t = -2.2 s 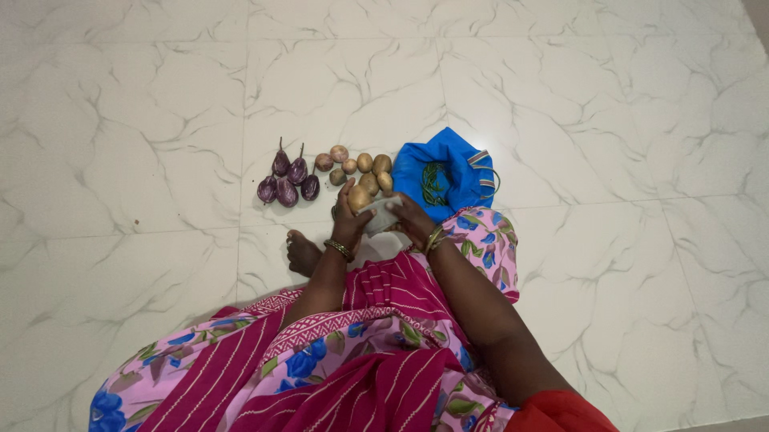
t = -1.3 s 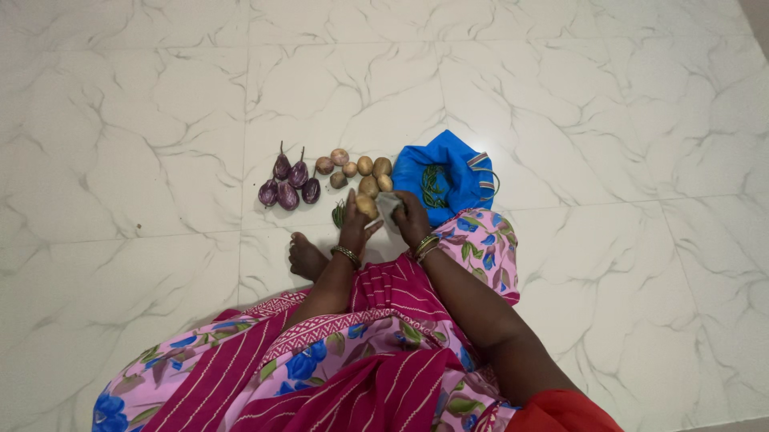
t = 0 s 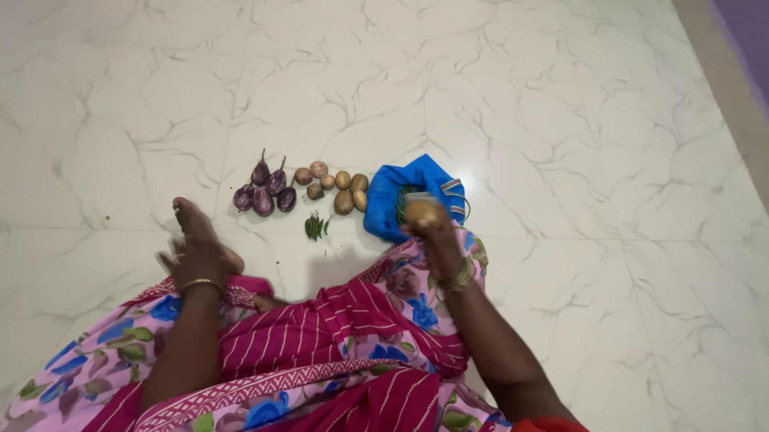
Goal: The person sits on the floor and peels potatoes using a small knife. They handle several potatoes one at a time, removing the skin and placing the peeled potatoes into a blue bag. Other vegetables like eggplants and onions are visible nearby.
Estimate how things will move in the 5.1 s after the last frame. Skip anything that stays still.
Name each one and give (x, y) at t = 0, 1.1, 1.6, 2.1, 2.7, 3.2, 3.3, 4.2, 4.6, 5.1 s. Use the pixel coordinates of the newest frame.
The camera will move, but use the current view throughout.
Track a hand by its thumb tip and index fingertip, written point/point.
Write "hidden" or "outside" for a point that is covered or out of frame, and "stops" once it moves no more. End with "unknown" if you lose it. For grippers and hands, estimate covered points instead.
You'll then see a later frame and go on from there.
brown potato: (421, 212) (525, 218) (536, 221) (562, 225) (572, 228) (577, 241) (548, 228) (441, 198) (325, 199) (311, 248)
small grey cloth: (419, 198) (531, 201) (543, 203) (569, 208) (581, 212) (588, 225) (557, 213) (443, 187) (328, 186) (305, 233)
left hand: (221, 247)/(193, 241) (305, 277)/(295, 275) (241, 269)/(227, 280) (192, 286)/(182, 306) (309, 301)/(301, 301) (334, 284)/(331, 273) (330, 285)/(329, 266) (231, 236)/(240, 218) (284, 224)/(287, 214) (311, 245)/(315, 232)
right hand: (420, 218)/(423, 197) (531, 223)/(532, 201) (541, 224)/(543, 205) (567, 229)/(570, 207) (578, 235)/(585, 212) (580, 246)/(590, 226) (552, 235)/(560, 212) (432, 206)/(439, 188) (318, 208)/(324, 184) (304, 252)/(306, 220)

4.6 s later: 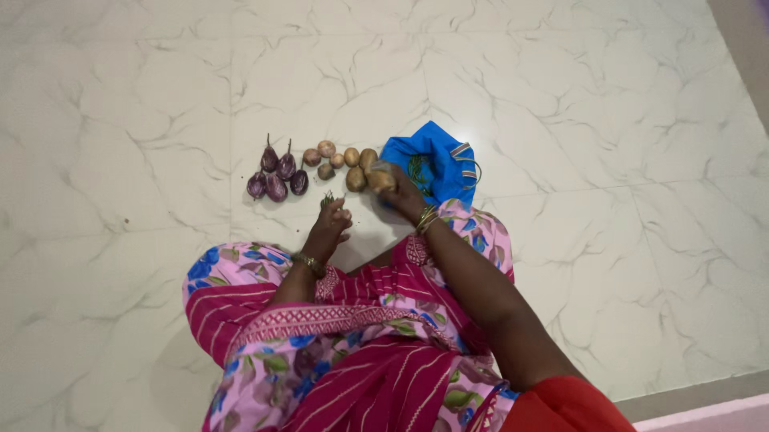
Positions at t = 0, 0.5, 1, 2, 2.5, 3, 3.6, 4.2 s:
brown potato: (381, 181) (370, 231) (364, 216) (356, 214) (372, 229) (378, 226) (365, 231) (357, 228)
small grey cloth: (382, 168) (366, 218) (374, 217) (367, 214) (372, 214) (385, 220) (372, 229) (366, 230)
left hand: (347, 213)/(344, 201) (367, 228)/(367, 215) (365, 225)/(361, 207) (361, 223)/(351, 208) (374, 234)/(366, 213) (378, 237)/(371, 213) (373, 238)/(365, 219) (364, 231)/(357, 218)
right hand: (376, 191)/(378, 165) (368, 237)/(365, 206) (371, 232)/(375, 205) (385, 235)/(369, 219) (392, 233)/(372, 214) (392, 230)/(380, 210) (391, 239)/(371, 223) (390, 247)/(366, 231)

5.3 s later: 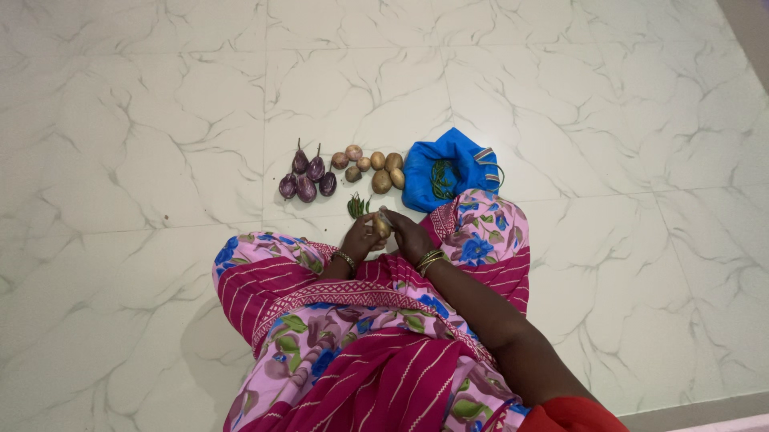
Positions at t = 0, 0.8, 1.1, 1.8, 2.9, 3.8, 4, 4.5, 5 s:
brown potato: (380, 226) (375, 223) (377, 218) (369, 218) (360, 209) (370, 225) (377, 225) (363, 221) (374, 220)
left hand: (382, 232)/(375, 213) (378, 231)/(373, 210) (378, 225)/(371, 209) (376, 226)/(368, 209) (363, 215)/(354, 205) (372, 229)/(367, 217) (377, 230)/(371, 216) (367, 225)/(363, 213) (374, 228)/(368, 212)
right hand: (400, 231)/(383, 211) (399, 234)/(380, 212) (399, 229)/(387, 206) (397, 236)/(376, 218) (395, 237)/(374, 221) (390, 234)/(374, 219) (394, 229)/(383, 212) (387, 240)/(368, 226) (390, 220)/(383, 208)

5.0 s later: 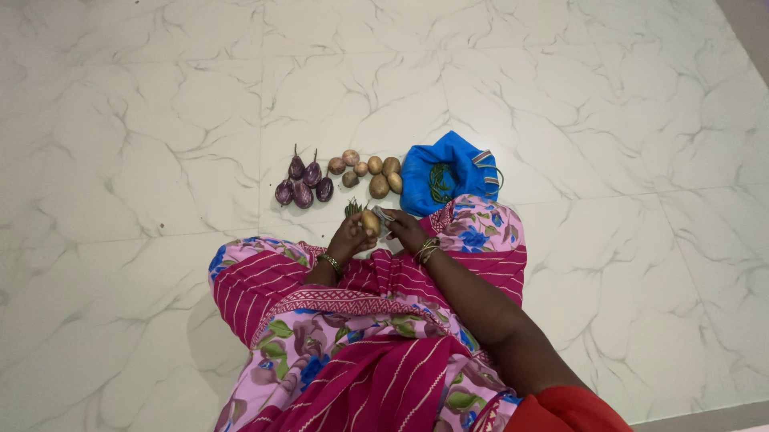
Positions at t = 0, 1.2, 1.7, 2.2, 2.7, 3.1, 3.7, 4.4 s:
brown potato: (370, 223) (365, 226) (363, 227) (360, 223) (367, 226) (373, 237) (353, 220) (358, 217)
small grey cloth: (383, 221) hidden (451, 175) (440, 172) (374, 219) (373, 224) (363, 223) (375, 225)
blue cloth bag: (449, 173) (453, 168) (468, 170) (463, 170) (456, 172) stops
right hand: (386, 223)/(379, 211) (434, 181)/(436, 183) (447, 163)/(453, 170) (438, 170)/(438, 163) (385, 231)/(379, 206) (385, 233)/(371, 215) (383, 238)/(364, 220) (383, 232)/(373, 212)

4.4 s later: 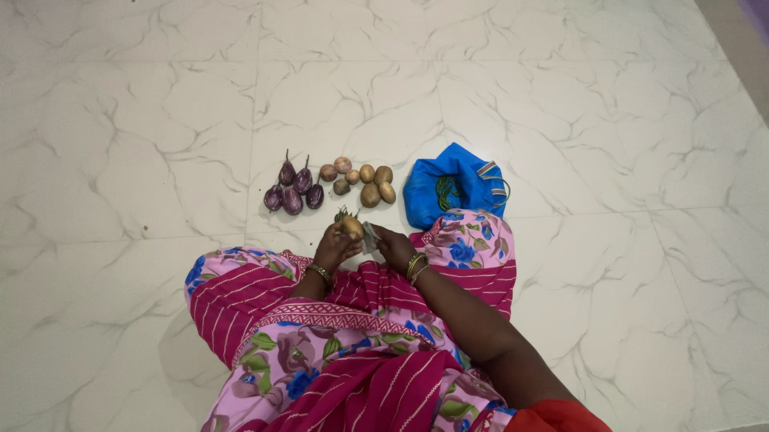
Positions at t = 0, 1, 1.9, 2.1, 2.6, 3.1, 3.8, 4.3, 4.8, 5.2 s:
brown potato: (353, 227) (360, 231) (370, 241) (361, 233) (347, 228) (368, 242) (347, 228) (366, 238) (350, 230) (368, 241)
left hand: (354, 234)/(347, 222) (360, 238)/(355, 224) (367, 250)/(362, 229) (361, 239)/(355, 224) (352, 236)/(342, 224) (367, 251)/(361, 231) (351, 235)/(344, 225) (364, 245)/(359, 230) (353, 235)/(350, 227) (365, 247)/(360, 231)
right hand: (378, 243)/(369, 223) (381, 239)/(371, 219) (383, 240)/(372, 222) (379, 239)/(371, 220) (377, 248)/(361, 229) (378, 242)/(368, 224) (379, 249)/(359, 233) (381, 240)/(371, 221) (379, 250)/(357, 235) (381, 240)/(368, 223)

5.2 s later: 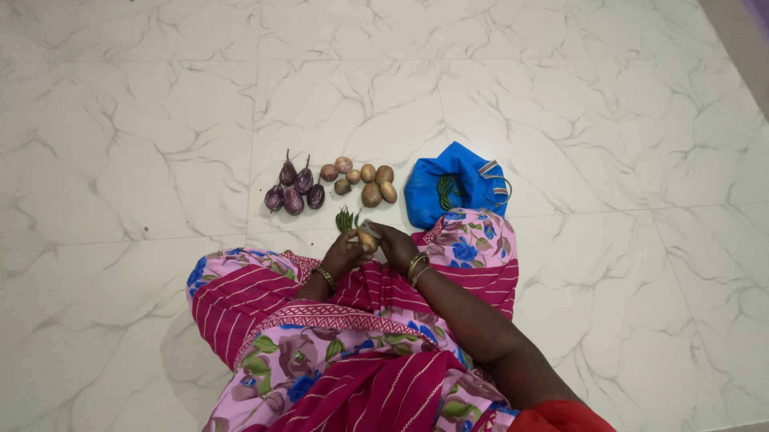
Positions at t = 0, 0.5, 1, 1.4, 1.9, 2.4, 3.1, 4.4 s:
brown potato: (368, 240) (347, 226) (368, 241) (354, 230) (358, 238) (364, 232) (351, 235) (351, 227)
left hand: (366, 247)/(360, 231) (350, 234)/(345, 224) (367, 248)/(362, 231) (357, 237)/(351, 223) (361, 244)/(354, 227) (362, 242)/(358, 223) (365, 247)/(361, 231) (360, 237)/(347, 226)

